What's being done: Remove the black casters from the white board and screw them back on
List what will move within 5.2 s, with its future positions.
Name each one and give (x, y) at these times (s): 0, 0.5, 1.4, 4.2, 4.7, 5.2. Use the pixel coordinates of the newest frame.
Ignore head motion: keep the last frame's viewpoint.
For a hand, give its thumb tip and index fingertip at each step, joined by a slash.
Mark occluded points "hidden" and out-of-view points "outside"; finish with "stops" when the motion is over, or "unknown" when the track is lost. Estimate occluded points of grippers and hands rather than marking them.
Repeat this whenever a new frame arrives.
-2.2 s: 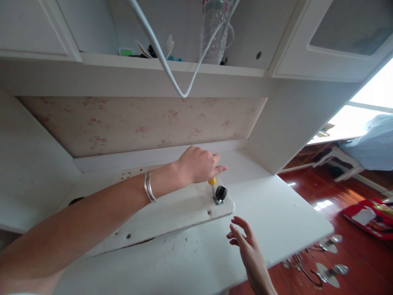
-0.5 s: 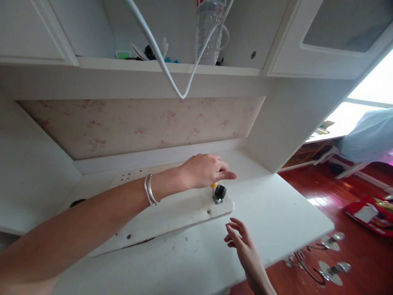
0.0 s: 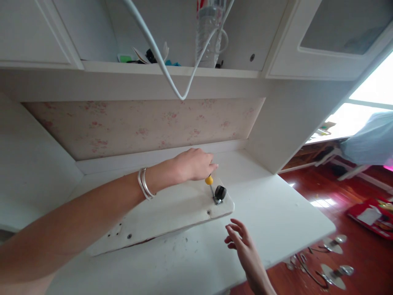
small dark screw: hidden hidden hidden (131, 209) (120, 210) hidden
left hand: (217, 168)/(209, 168) (210, 179)/(213, 174) (207, 182)/(207, 180) (129, 213)/(134, 221) (117, 215)/(123, 219) (87, 228)/(87, 229)
right hand: (230, 226)/(230, 221) (230, 226)/(228, 223) (227, 229)/(223, 231) unknown

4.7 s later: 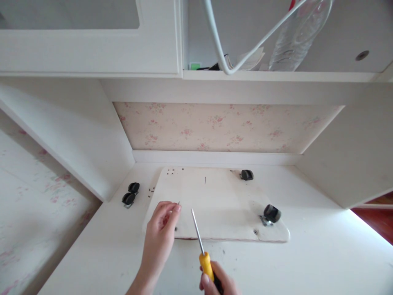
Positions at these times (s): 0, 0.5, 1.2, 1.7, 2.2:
yellow and black screwdriver: hidden hidden (323, 237) (314, 235) (304, 224)
left hand: (178, 207)/(179, 212) (141, 208)/(139, 209) (145, 217)/(147, 208) (145, 211)/(144, 208) (144, 209)/(142, 208)

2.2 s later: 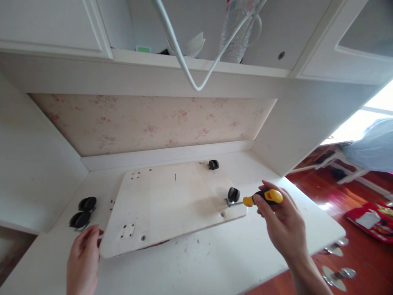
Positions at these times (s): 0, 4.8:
white board: (174, 202) (176, 191)
left hand: (100, 228)/(99, 227) (251, 189)/(270, 195)
right hand: (257, 198)/(262, 183) (284, 215)/(292, 193)

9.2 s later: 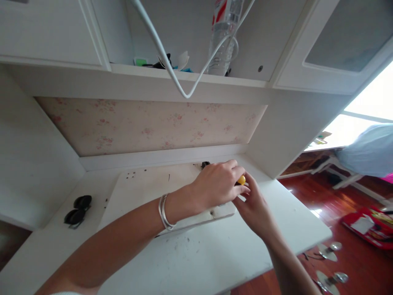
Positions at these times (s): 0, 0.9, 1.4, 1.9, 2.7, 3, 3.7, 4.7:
yellow and black screwdriver: (240, 181) (240, 184) hidden hidden hidden (245, 183) (247, 184) (256, 204)
left hand: (247, 186)/(242, 180) (249, 190)/(240, 182) (245, 186)/(243, 180) (242, 187)/(252, 181) (244, 187)/(255, 179) (250, 186)/(247, 179) (254, 189)/(248, 182) (211, 206)/(212, 207)

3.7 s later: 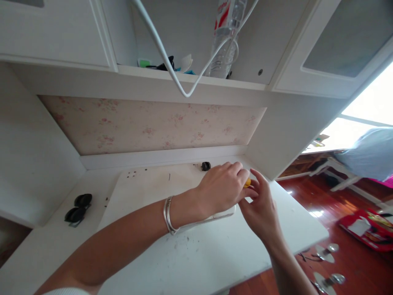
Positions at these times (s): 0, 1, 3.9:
yellow and black screwdriver: (246, 183) (255, 202) (204, 220)
left hand: (253, 187)/(247, 181) (211, 205)/(212, 205) (99, 219)/(106, 216)
right hand: (239, 193)/(251, 170) (258, 203)/(272, 187) (213, 222)/(223, 207)

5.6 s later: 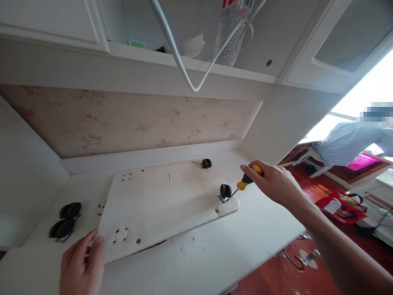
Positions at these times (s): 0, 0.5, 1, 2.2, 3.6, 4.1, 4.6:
white board: (169, 203) (167, 204) (168, 203) (170, 201) hidden (176, 198) (177, 197)
left hand: (101, 239)/(97, 230) (96, 242)/(93, 233) (93, 246)/(93, 237) (102, 234)/(103, 227) unknown
right hand: (243, 168)/(250, 176) (245, 178)/(246, 177) (244, 177)/(245, 177) (249, 174)/(250, 175) (247, 167)/(253, 167) (252, 167)/(260, 166) (255, 172)/(254, 170)

